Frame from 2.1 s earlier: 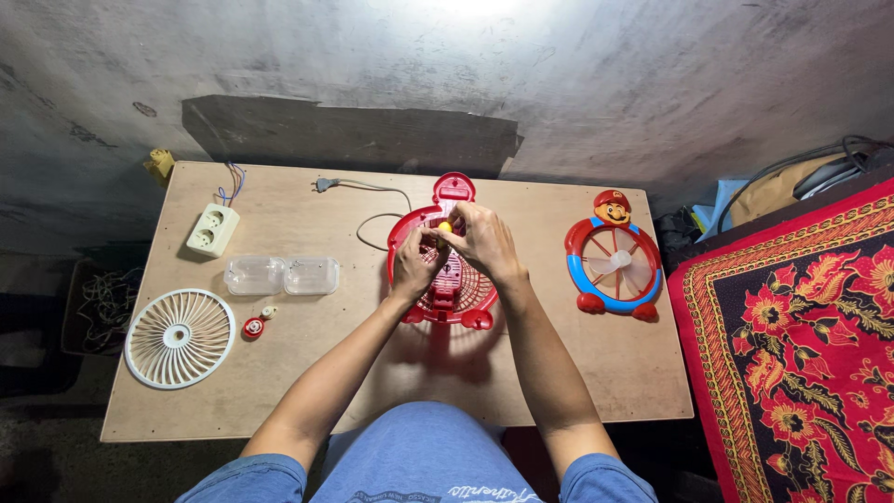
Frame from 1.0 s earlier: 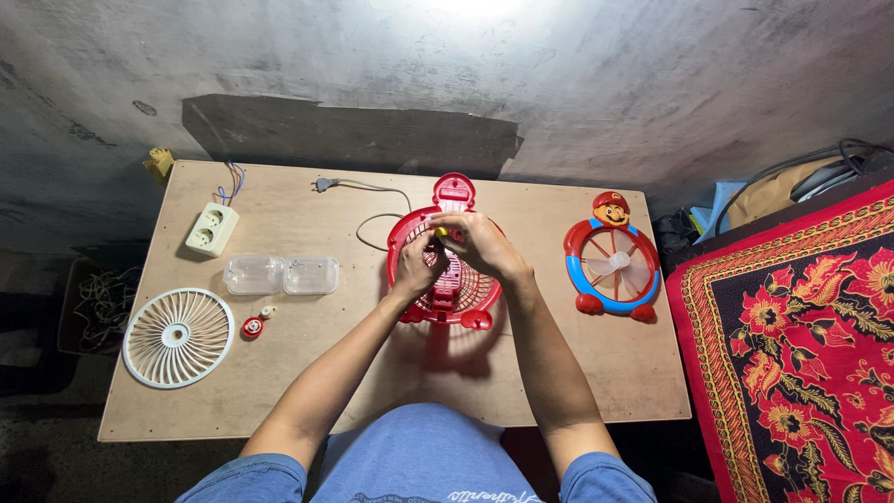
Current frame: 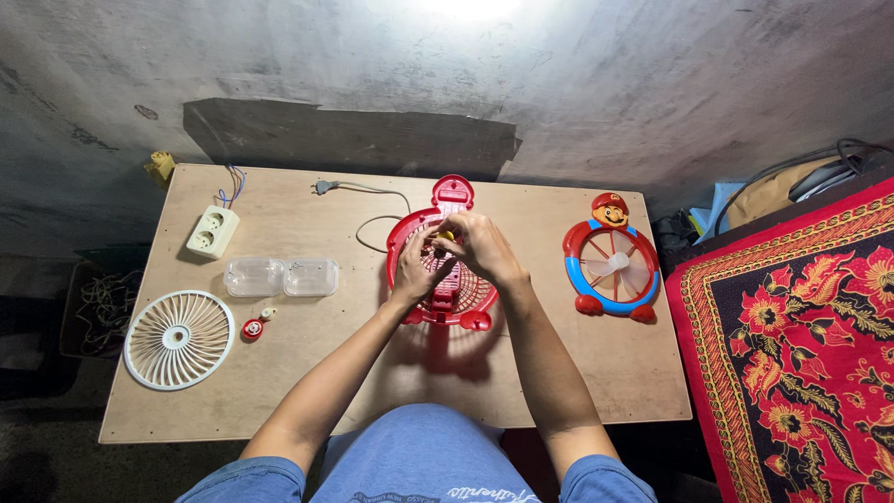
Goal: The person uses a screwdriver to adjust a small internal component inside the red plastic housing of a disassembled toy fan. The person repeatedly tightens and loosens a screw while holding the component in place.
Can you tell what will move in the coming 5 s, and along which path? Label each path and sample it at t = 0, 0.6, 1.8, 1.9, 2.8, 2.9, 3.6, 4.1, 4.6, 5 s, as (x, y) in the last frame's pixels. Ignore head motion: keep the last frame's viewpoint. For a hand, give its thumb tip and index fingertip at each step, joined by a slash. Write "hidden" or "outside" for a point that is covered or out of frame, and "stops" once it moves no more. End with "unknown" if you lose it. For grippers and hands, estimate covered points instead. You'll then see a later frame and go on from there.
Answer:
right hand: (438, 241)/(444, 231) (439, 252)/(430, 228) (430, 240)/(454, 231) (430, 239)/(449, 228) (434, 241)/(435, 212) (438, 244)/(429, 220) (435, 238)/(439, 214) (441, 240)/(454, 230) (441, 244)/(432, 226) (439, 237)/(455, 227)

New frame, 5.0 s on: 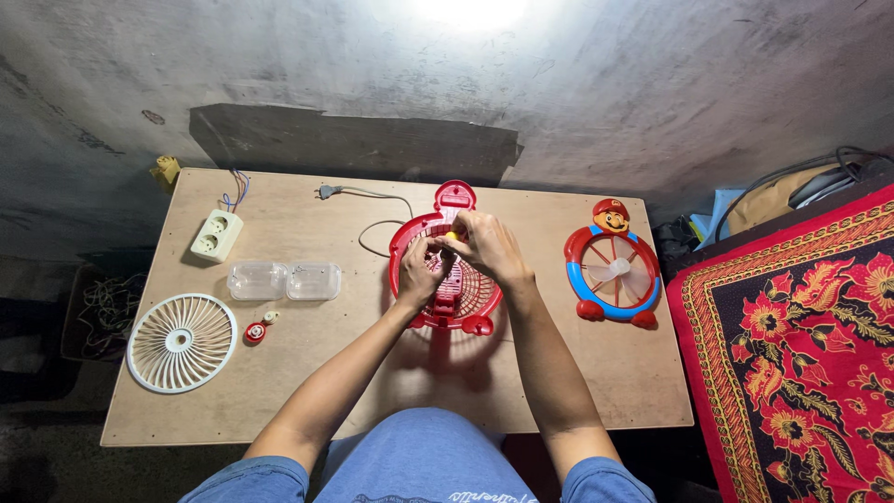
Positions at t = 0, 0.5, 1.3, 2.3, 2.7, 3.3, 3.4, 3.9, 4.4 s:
right hand: (442, 240)/(457, 231) (442, 243)/(451, 229) (442, 245)/(452, 233) (436, 245)/(453, 235) (445, 255)/(434, 233) (438, 243)/(446, 213) (442, 253)/(437, 224) (439, 242)/(459, 232) (445, 241)/(443, 228)

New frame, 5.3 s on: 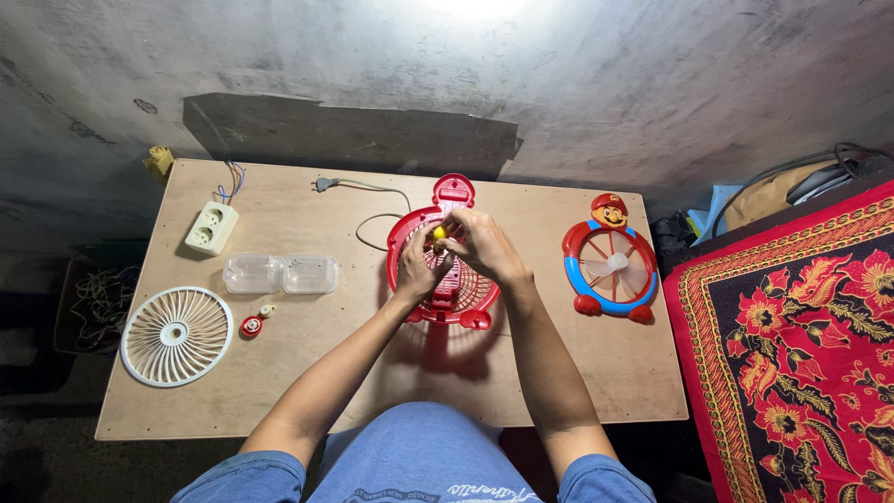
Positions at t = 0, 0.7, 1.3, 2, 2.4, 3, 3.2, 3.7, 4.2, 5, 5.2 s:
right hand: (443, 243)/(446, 226) (439, 239)/(447, 225) (441, 242)/(433, 224) (437, 243)/(430, 225) (432, 233)/(453, 225) (442, 238)/(437, 223) (435, 234)/(451, 225) (439, 242)/(432, 224) (438, 237)/(444, 210) (435, 240)/(439, 205) (435, 241)/(430, 222)

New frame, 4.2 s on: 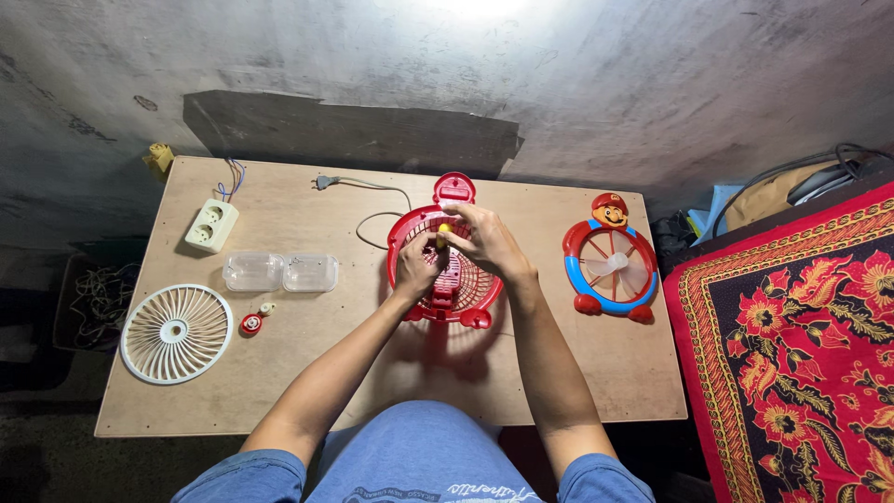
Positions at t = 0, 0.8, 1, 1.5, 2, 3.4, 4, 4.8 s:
left hand: (448, 248)/(441, 240) (443, 249)/(434, 234) (447, 247)/(440, 228) (448, 248)/(435, 235) (457, 259)/(434, 228) (456, 248)/(434, 222) (451, 250)/(443, 233) (449, 248)/(442, 233)
right hand: (440, 235)/(446, 208) (437, 237)/(441, 202) (437, 239)/(432, 220) (435, 240)/(436, 208) (433, 241)/(450, 228) (442, 241)/(447, 220) (453, 242)/(441, 207) (448, 237)/(440, 209)

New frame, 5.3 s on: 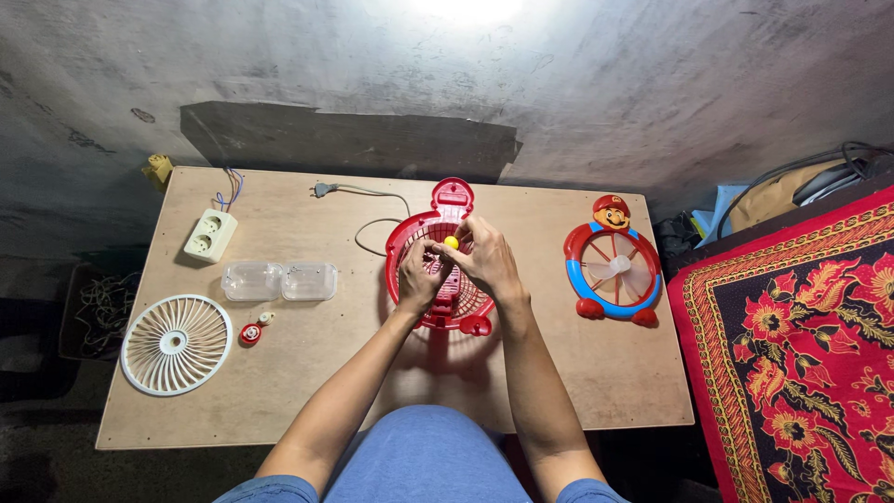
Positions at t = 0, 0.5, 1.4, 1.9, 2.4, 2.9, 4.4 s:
left hand: (454, 256)/(436, 244) (457, 264)/(442, 234) (456, 264)/(431, 240) (452, 261)/(442, 241) (448, 260)/(439, 245) (454, 267)/(431, 248) (448, 304)/(448, 297)
right hand: (438, 246)/(461, 236) (444, 245)/(444, 230) (431, 247)/(450, 234) (439, 253)/(433, 234) (436, 254)/(433, 220) (429, 247)/(451, 238) (452, 268)/(460, 244)

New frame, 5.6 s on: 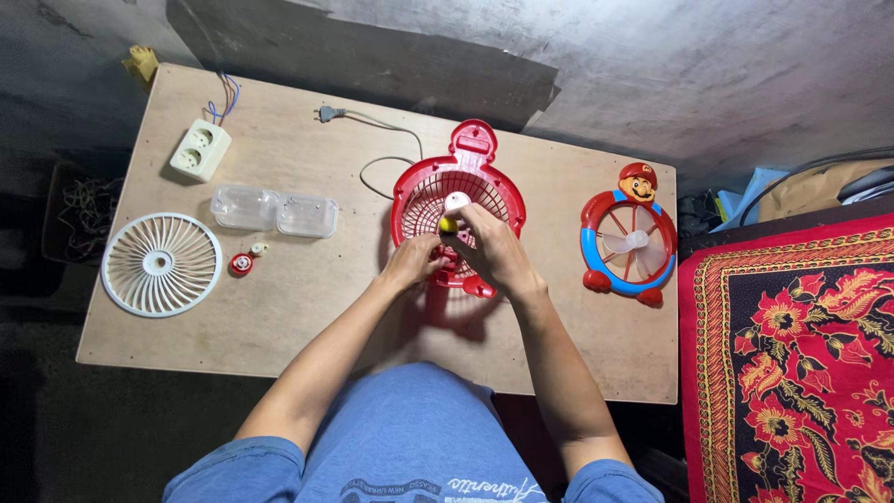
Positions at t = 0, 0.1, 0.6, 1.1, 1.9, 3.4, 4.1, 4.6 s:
yellow-handled screwdriver: (447, 226) (453, 222) (459, 225) (466, 222) (466, 219) (454, 222) stops
left hand: (448, 261)/(438, 248) (457, 261)/(446, 236) (457, 244)/(458, 221) (470, 246)/(456, 211) (473, 246)/(465, 212) (459, 242)/(457, 221) (454, 235)/(454, 220) (459, 240)/(443, 213)
right hand: (447, 240)/(448, 214) (451, 235)/(461, 215) (462, 245)/(448, 211) (451, 228)/(475, 224) (457, 227)/(478, 221) (456, 229)/(444, 219) (448, 241)/(445, 215) (443, 228)/(465, 218)

